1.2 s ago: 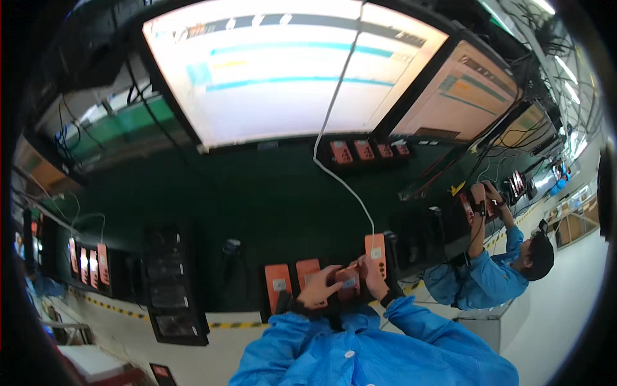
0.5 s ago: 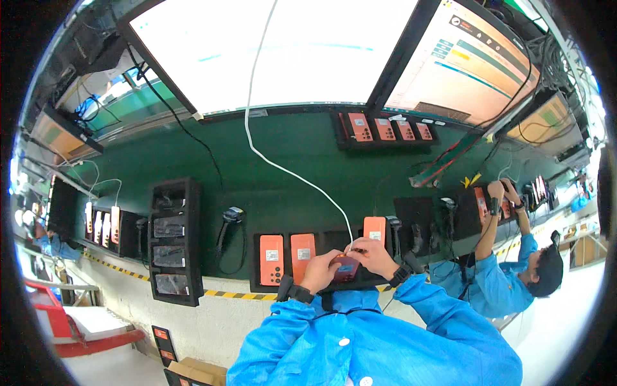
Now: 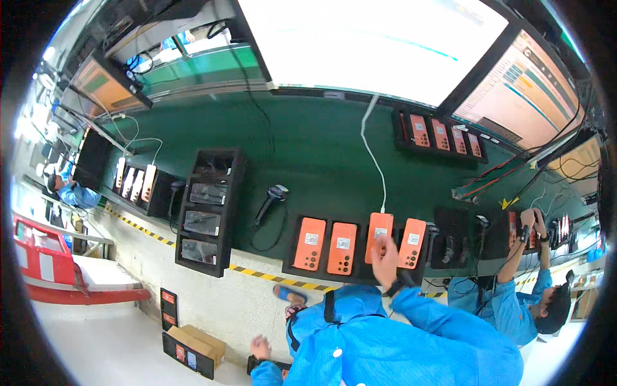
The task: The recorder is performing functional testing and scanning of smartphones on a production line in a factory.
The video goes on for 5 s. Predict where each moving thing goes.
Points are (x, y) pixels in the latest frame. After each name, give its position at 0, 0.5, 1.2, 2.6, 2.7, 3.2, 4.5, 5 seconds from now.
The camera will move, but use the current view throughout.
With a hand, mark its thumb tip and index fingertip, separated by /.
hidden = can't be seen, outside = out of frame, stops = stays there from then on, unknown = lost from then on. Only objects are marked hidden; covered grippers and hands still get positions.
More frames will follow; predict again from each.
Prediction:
white USB cable: hidden (155, 133) (155, 133) (154, 121) (152, 117) (196, 143) (177, 121) (103, 124)
white USB cable: hidden (139, 120) (139, 120) (110, 116) (106, 123) (107, 121) (112, 121) (112, 117)
left hand: (262, 340)/(262, 337) (237, 340)/(237, 336) (186, 337)/(187, 335) (130, 167)/(130, 173) (132, 169)/(132, 175) (131, 170)/(130, 173) (152, 195)/(148, 191) (138, 198)/(135, 193)
right hand: (371, 249)/(378, 240) (345, 306)/(346, 307) (176, 263)/(179, 260) (159, 173)/(163, 176) (157, 176)/(161, 176) (194, 207)/(204, 210) (194, 204)/(201, 210) (136, 182)/(138, 181)

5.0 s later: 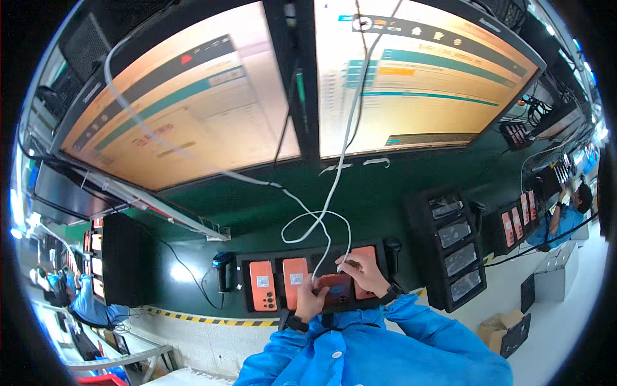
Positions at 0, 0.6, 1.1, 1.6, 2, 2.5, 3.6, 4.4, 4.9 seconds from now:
white USB cable: (337, 179) (388, 179) (347, 179) stops
white USB cable: (217, 171) (266, 170) (281, 162) (229, 169) (201, 176) (206, 167) (258, 179) (233, 175) (233, 175)
orange smartphone: (335, 289) (335, 282) (335, 269) stops
orange smartphone: (296, 281) (296, 281) (296, 281) (296, 281) (296, 281) (297, 282) (301, 299) (297, 274) (297, 267)
black and blue barcode scanner: (223, 269) (223, 269) (223, 269) (228, 274) (281, 295) (255, 287) (227, 276) stops
left hand: (327, 288)/(319, 285) (314, 279)/(308, 280) (277, 287)/(277, 284) (218, 268)/(226, 275) (275, 297)/(283, 299) (251, 290)/(255, 297) (296, 295)/(293, 287) (304, 297)/(302, 292) (331, 313)/(327, 310)
right hand: (343, 267)/(339, 265) (336, 253)/(338, 252) (318, 278)/(313, 283) (339, 271)/(328, 277) (309, 275)/(309, 275) (299, 272)/(301, 273) (294, 286)/(296, 283) (389, 295)/(392, 287) (383, 277)/(384, 271)

